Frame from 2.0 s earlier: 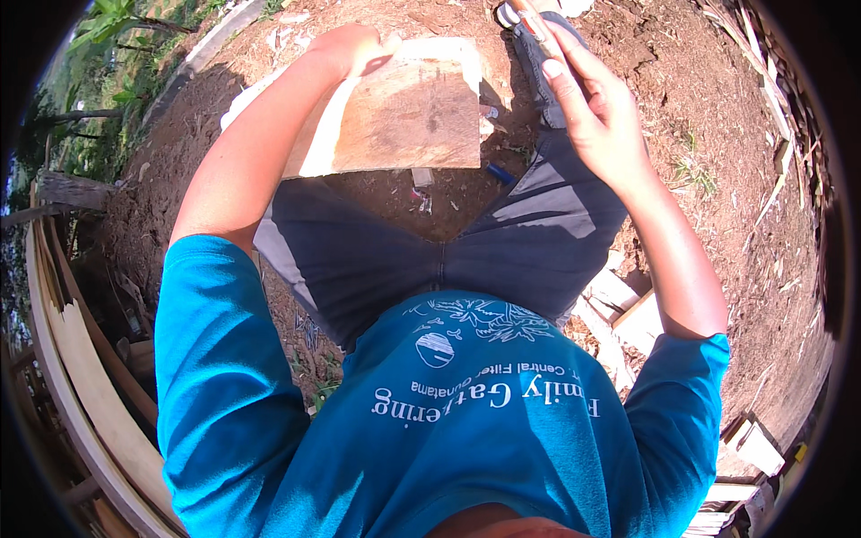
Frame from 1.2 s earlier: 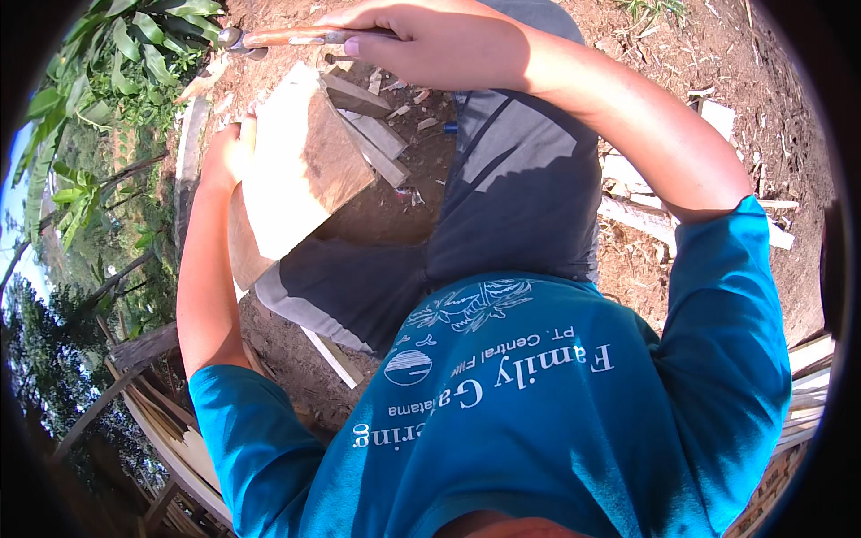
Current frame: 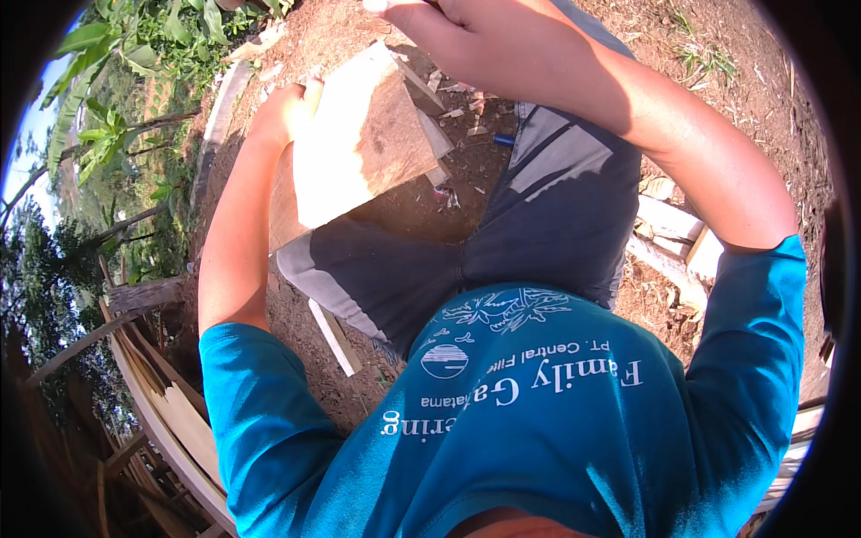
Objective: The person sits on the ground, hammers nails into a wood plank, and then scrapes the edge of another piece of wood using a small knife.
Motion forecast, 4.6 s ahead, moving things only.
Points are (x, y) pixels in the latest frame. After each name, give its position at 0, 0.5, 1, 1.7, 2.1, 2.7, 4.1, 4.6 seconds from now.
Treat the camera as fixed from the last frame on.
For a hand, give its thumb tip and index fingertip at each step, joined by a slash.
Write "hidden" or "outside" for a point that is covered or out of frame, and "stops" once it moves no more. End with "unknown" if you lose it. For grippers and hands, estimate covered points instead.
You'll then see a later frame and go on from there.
wooden-handled hammer: (402, 39) (415, 32) (304, 9) (394, 35) (365, 6) outside (396, 3) (408, 34)
wide wooden plank with attached leg: (350, 145) (356, 137) (356, 140) (356, 134) (355, 130) (356, 127) (358, 121) (365, 117)
left hand: (320, 76)/(303, 105) (325, 71)/(309, 99) (324, 76)/(307, 99) (329, 68)/(315, 90) (327, 73)/(313, 90) (327, 76)/(315, 87) (324, 70)/(315, 81) (328, 63)/(316, 73)
right hand: (403, 29)/(384, 13) (422, 36)/(409, 27) (397, 39)/(379, 35) (429, 37)/(421, 26) (443, 47)/(419, 35) (427, 13)/(425, 8) (437, 40)/(430, 34) (431, 27)/(432, 25)

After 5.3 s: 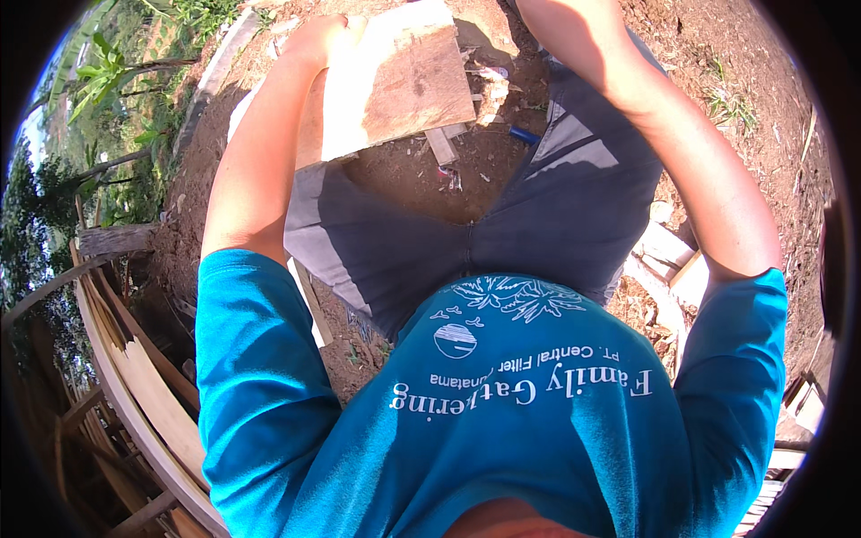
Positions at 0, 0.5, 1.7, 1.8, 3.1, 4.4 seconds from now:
wooden-handled hammer: hidden hidden hidden outside (566, 43) outside
wide wooden plank with attached leg: (382, 83) (383, 81) (361, 88) (365, 87) (332, 109) (397, 86)
left hand: (355, 31)/(339, 38) (363, 20)/(341, 33) (340, 27)/(323, 42) (353, 18)/(338, 33) (335, 43)/(323, 56) (385, 20)/(380, 16)
right hand: outside outside (469, 13)/(466, 9) (488, 18)/(486, 11) outside (530, 6)/outside

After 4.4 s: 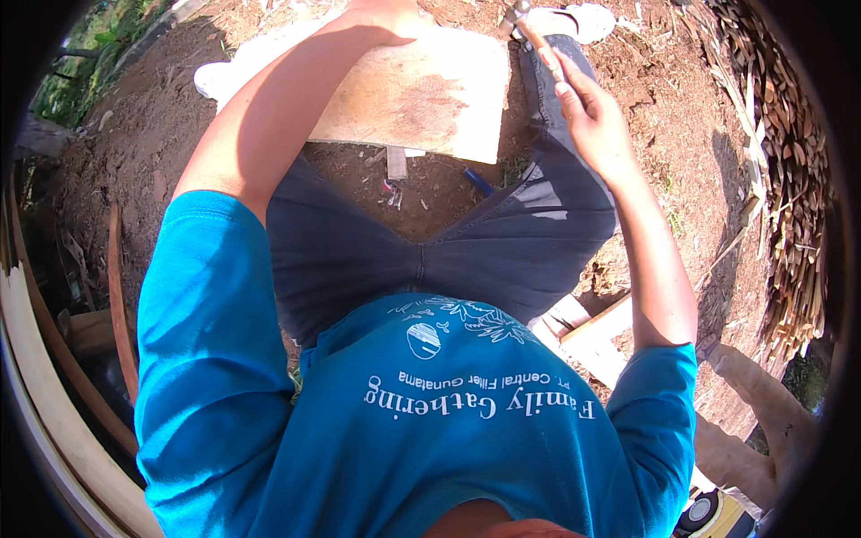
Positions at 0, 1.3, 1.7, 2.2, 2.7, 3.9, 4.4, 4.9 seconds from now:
wooden-handled hammer: (546, 56) (522, 69) (538, 36) (551, 34) (552, 56) (563, 105) (530, 95) (547, 98)
wide wooden plank with attached leg: (387, 91) (389, 94) (374, 96) (373, 90) (375, 90) (292, 81) (379, 85) (380, 73)
left hand: (417, 28)/(411, 22) (418, 22)/(415, 7) (402, 29)/(392, 17) (392, 35)/(382, 31) (385, 33)/(380, 25) (326, 20)/(323, 29) (400, 18)/(378, 20) (205, 59)/(220, 70)
right hand: (562, 87)/(563, 52) (545, 96)/(547, 57) (548, 83)/(555, 40) (536, 87)/(541, 48) (526, 91)/(522, 54) (553, 77)/(542, 89) (503, 87)/(498, 85) (522, 96)/(527, 90)

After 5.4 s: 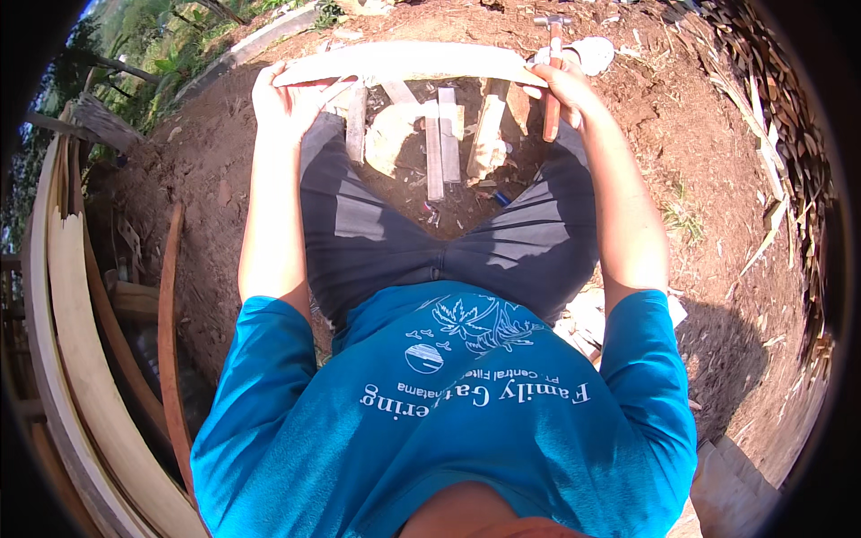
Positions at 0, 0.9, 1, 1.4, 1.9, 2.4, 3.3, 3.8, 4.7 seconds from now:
wooden-handled hammer: (554, 74) (518, 42) (516, 42) (510, 59) (514, 110) (509, 107) (521, 112) (539, 132) (526, 89)
wide wooden plank with attached leg: (410, 61) (361, 47) (358, 49) (368, 65) (397, 96) (395, 92) (405, 84) (417, 86) (406, 71)
left hand: (287, 62)/(318, 51) (223, 63)/(249, 39) (222, 66)/(247, 41) (254, 99)/(278, 77) (290, 121)/(309, 100) (285, 122)/(304, 102) (290, 130)/(325, 120) (266, 94)/(309, 86) (303, 83)/(311, 77)
right hand: (534, 67)/(531, 67) (494, 39)/(485, 52) (493, 39)/(485, 51) (478, 51)/(486, 52) (485, 99)/(496, 101) (486, 95)/(492, 95) (503, 105)/(505, 106) (520, 111)/(527, 114) (507, 75)/(503, 75)

